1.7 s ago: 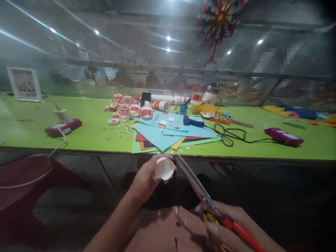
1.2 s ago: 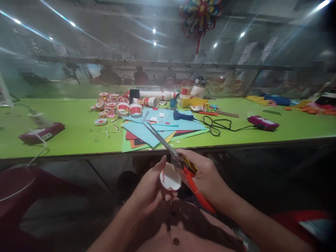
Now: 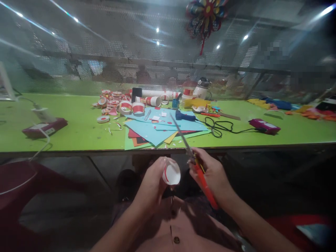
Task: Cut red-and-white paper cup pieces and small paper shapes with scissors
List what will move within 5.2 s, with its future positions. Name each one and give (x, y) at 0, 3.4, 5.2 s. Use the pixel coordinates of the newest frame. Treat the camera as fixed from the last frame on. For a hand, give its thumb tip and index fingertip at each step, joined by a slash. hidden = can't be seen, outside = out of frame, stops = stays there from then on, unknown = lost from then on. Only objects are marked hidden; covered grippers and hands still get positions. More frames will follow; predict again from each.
large scissors with red and yellow handles: (193, 157) (198, 156) (180, 132)
white paper cup bottom piece: (171, 173) (133, 144) (99, 120)
left hand: (168, 158)/(177, 165) (131, 139)/(138, 134) (100, 114)/(100, 114)
right hand: (191, 166)/(186, 151) (189, 164)/(187, 154) (123, 127)/(121, 122)

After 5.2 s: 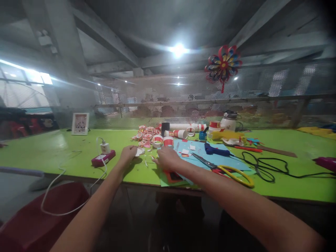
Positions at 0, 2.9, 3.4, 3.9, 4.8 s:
white paper cup bottom piece: (139, 152) hidden hidden hidden (148, 154)
left hand: (141, 147)/(140, 147) (162, 146)/(165, 143) (162, 145)/(166, 143) (161, 145)/(165, 143) (197, 155)/(199, 157)
right hand: (158, 160)/(157, 155) (178, 141)/(178, 139) unknown

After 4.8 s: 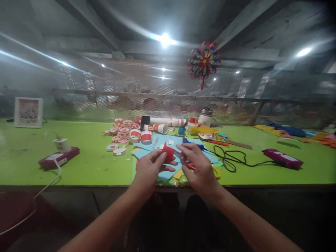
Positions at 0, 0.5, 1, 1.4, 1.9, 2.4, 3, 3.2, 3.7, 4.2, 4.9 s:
large scissors with red and yellow handles: (188, 164) (188, 164) (188, 164) (191, 164) (191, 162) (198, 180) (215, 223) (211, 226) (209, 225) (213, 228) (216, 230)
small red paper square: (168, 153) (181, 168) (181, 165) (172, 162) (167, 162) (168, 165) (182, 182) (187, 185) (194, 191) stops
left hand: (171, 153)/(173, 155) (184, 171)/(184, 166) (184, 167)/(184, 165) (175, 161)/(175, 161) (171, 161)/(168, 163) (173, 164)/(170, 165) (185, 179)/(184, 186) (188, 183)/(189, 188) (196, 191)/(195, 195) (197, 191)/(196, 200) (198, 192)/(198, 202)
right hand: (181, 160)/(173, 149) (188, 162)/(184, 168) (185, 163)/(184, 168) (201, 173)/(198, 167) (195, 165)/(193, 162) unknown

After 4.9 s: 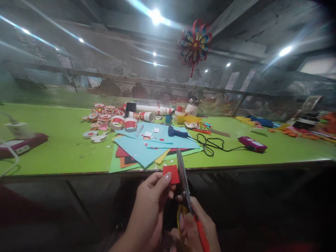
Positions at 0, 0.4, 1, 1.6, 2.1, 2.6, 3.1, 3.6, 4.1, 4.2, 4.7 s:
large scissors with red and yellow handles: (189, 205) (197, 209) (199, 215) (198, 216) (198, 216) (198, 217) (199, 212) (197, 194) (195, 176) (189, 168) (179, 134)
small red paper square: (171, 174) (163, 176) (166, 183) (165, 184) (165, 184) (164, 184) (163, 185) (148, 160) (153, 132) (156, 128) (158, 114)
left hand: (173, 173)/(173, 182) (166, 173)/(166, 179) (169, 179)/(170, 185) (169, 180)/(169, 185) (168, 179)/(169, 185) (166, 179)/(168, 185) (164, 180)/(166, 187) (147, 159)/(147, 160) (154, 131)/(149, 135) (156, 127)/(152, 131) (159, 111)/(157, 116)
right hand: (184, 213)/(175, 203) (197, 213)/(180, 211) (216, 236)/(187, 220) (211, 238)/(186, 220) (208, 235)/(185, 222) (204, 236)/(185, 221) (201, 230)/(189, 223) unknown

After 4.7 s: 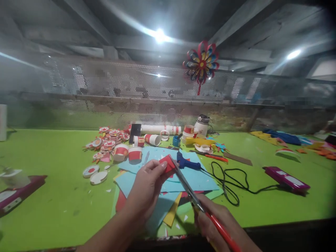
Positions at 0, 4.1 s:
large scissors with red and yellow handles: (198, 204) (185, 194)
small red paper square: (167, 165) (162, 157)
left hand: (168, 162)/(166, 168) (162, 155)/(157, 161)
right hand: (195, 209)/(186, 210) (181, 199)/(174, 195)

